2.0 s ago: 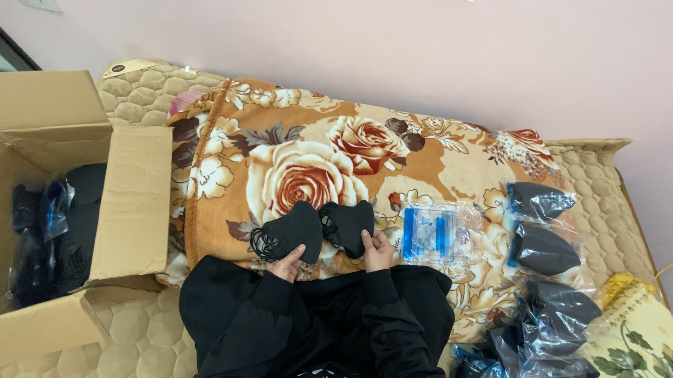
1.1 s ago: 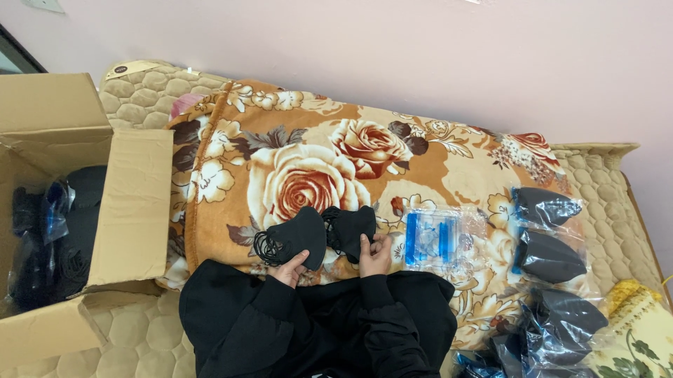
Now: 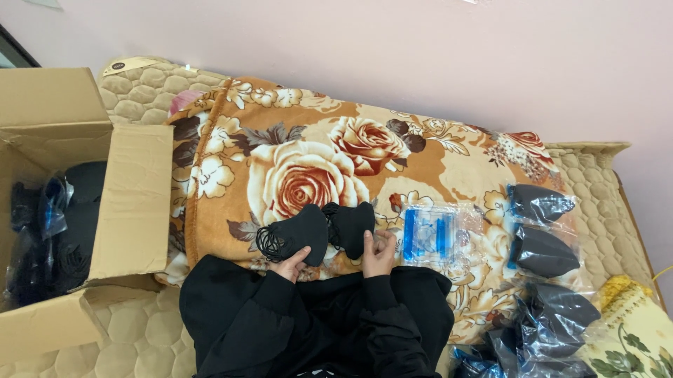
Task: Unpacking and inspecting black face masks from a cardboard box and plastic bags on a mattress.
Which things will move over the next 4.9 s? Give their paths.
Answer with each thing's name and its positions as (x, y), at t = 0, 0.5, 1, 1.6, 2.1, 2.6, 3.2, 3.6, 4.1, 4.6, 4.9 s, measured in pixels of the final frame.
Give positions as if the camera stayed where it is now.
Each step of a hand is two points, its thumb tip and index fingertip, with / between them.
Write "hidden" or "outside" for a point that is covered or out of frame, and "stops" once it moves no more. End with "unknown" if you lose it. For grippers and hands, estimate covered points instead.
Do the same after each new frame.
left hand: (315, 238)/(308, 235) (324, 245)/(296, 248) (325, 245)/(301, 246) (313, 242)/(308, 240) (306, 248)/(306, 242) (308, 247)/(306, 240) (309, 244)/(305, 240) (307, 244)/(307, 238) (316, 242)/(312, 237) (320, 249)/(309, 242) (322, 253)/(303, 242)
right hand: (369, 233)/(377, 234) (333, 238)/(338, 222) (315, 250)/(319, 250) (331, 245)/(331, 241) (362, 237)/(366, 237) (358, 238)/(369, 228) (356, 237)/(368, 225) (357, 237)/(368, 225) (347, 236)/(346, 228) (330, 239)/(338, 219) (329, 241)/(332, 226)

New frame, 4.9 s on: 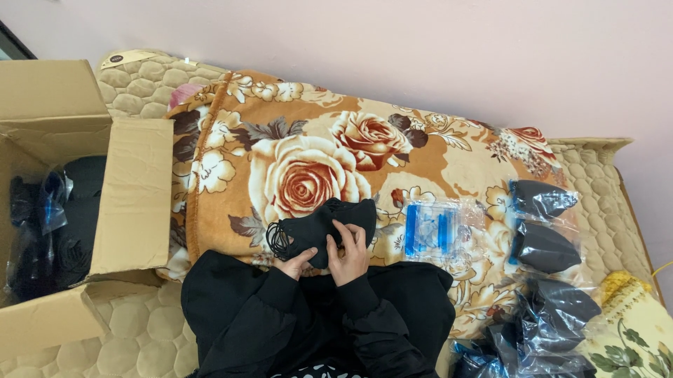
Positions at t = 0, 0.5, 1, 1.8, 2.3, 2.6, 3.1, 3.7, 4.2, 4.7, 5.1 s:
stack of black face masks: (308, 235) (303, 233) (292, 228) (294, 229) (295, 230) (295, 231) (299, 231) (305, 235) (303, 233) (292, 226) (294, 228)
left hand: (322, 248)/(302, 237) (323, 244)/(311, 235) (306, 234)/(300, 231) (307, 234)/(302, 229) (311, 228)/(304, 224) (308, 233)/(302, 228) (316, 243)/(302, 233) (327, 247)/(307, 238) (327, 247)/(309, 238) (309, 236)/(298, 243) (311, 245)/(296, 240)
right hand: (330, 236)/(333, 221) (325, 242)/(325, 237) (358, 233)/(358, 230) (364, 230)/(375, 222) (363, 229)/(370, 222) (362, 230)/(370, 221) (359, 228)/(359, 225) (326, 237)/(332, 217) (327, 242)/(327, 238) (359, 235)/(356, 235) (367, 233)/(369, 233)

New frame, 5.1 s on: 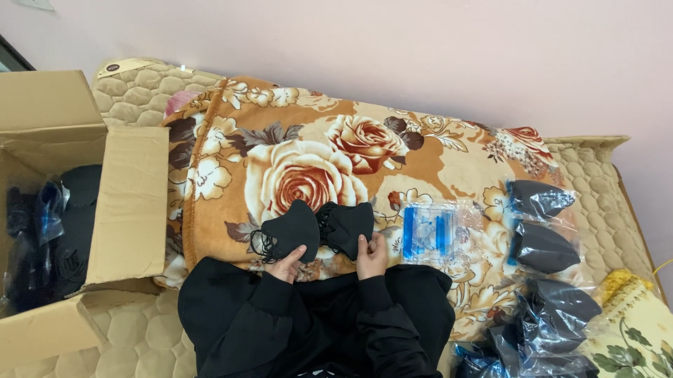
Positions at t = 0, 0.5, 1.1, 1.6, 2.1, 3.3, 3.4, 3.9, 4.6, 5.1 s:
stack of black face masks: (291, 231) (294, 233) (295, 234) (297, 233) (305, 239) (296, 233) stops
left hand: (308, 247)/(294, 243) (314, 245)/(298, 239) (315, 247)/(298, 241) (321, 238)/(304, 236) (326, 254)/(307, 244) (315, 242)/(303, 242) (311, 239)/(304, 242) (308, 248)/(294, 251) stops
right hand: (364, 235)/(367, 234) (362, 235)/(371, 224) (360, 235)/(368, 223) (361, 235)/(366, 223) (330, 236)/(334, 220) (331, 244)/(326, 240) (345, 242)/(347, 236) (360, 234)/(368, 229) (357, 235)/(372, 224) (357, 235)/(372, 224)

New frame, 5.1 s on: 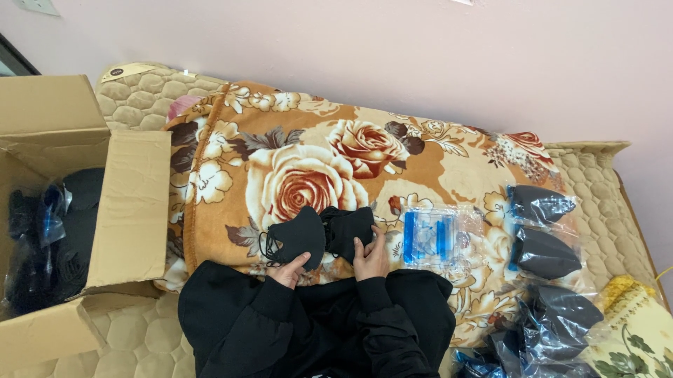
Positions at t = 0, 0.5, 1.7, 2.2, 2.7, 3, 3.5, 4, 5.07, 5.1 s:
right hand: (357, 238)/(372, 227) (360, 236)/(368, 227) (324, 248)/(323, 248) (350, 244)/(349, 242) (363, 239)/(369, 236) (364, 241)/(374, 228) (361, 238)/(369, 222) (359, 239)/(367, 222) (345, 244)/(347, 231) (342, 245)/(344, 231)

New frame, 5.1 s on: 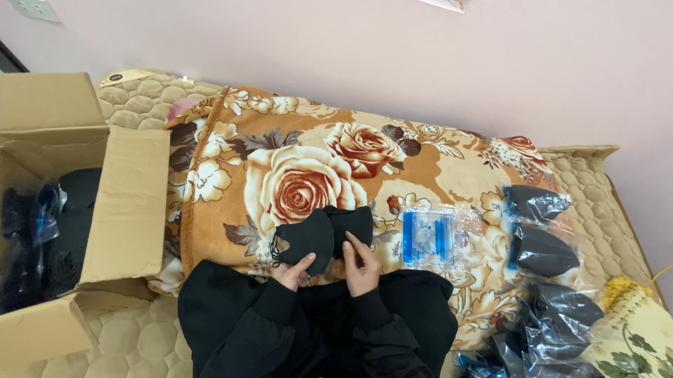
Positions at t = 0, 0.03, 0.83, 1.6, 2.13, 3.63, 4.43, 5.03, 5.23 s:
stack of black face masks: (305, 242) (306, 242) (307, 243) (289, 234) (291, 237) (294, 237) (313, 247) hidden hidden
left hand: (321, 252)/(307, 244) (321, 252)/(307, 244) (314, 262)/(310, 255) (303, 247)/(294, 246) (299, 254)/(292, 251) (301, 254)/(295, 254) (319, 267)/(316, 249) stops
right hand: (347, 244)/(349, 231) (344, 244)/(346, 231) (326, 255)/(332, 247) (369, 235)/(368, 236) (363, 239)/(374, 232) (364, 238)/(377, 227) (327, 258)/(333, 252) (365, 240)/(371, 233) (365, 240)/(376, 232)

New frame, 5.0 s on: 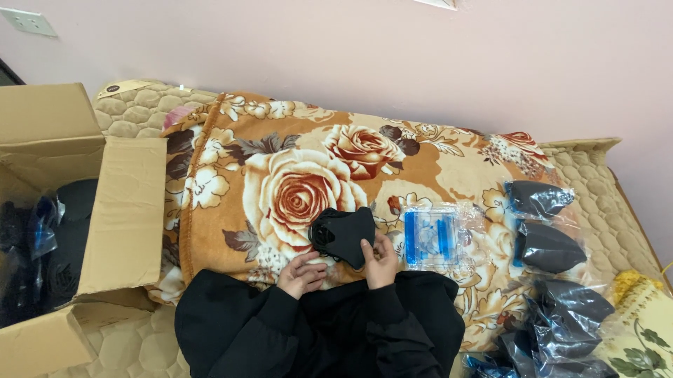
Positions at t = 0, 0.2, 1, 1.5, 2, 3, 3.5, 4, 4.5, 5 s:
stack of black face masks: (345, 235) (347, 234) (347, 238) (346, 256) (343, 264) (340, 265) (350, 260) (358, 241) (354, 242) (374, 241)
clear plastic bag with blue strip: (435, 237) (435, 237) (435, 237) (435, 237) (435, 237) (435, 237) (435, 237) (435, 237) (433, 229) (446, 222)
left hand: (315, 273)/(316, 255) (317, 273)/(317, 253) (305, 262)/(306, 247) (336, 269)/(356, 235) (332, 270)/(346, 252) (334, 278)/(331, 252) (344, 262)/(334, 245) (420, 259)/(423, 236) (417, 239)/(427, 223) (434, 222)/(447, 213)
right hand: (364, 243)/(371, 235) (365, 242)/(376, 234) (355, 248)/(367, 234) (344, 265)/(357, 248) (351, 272)/(355, 254) (343, 274)/(356, 244) (350, 268)/(351, 253) (373, 243)/(372, 242) (395, 244)/(392, 243) (404, 248)/(398, 245)

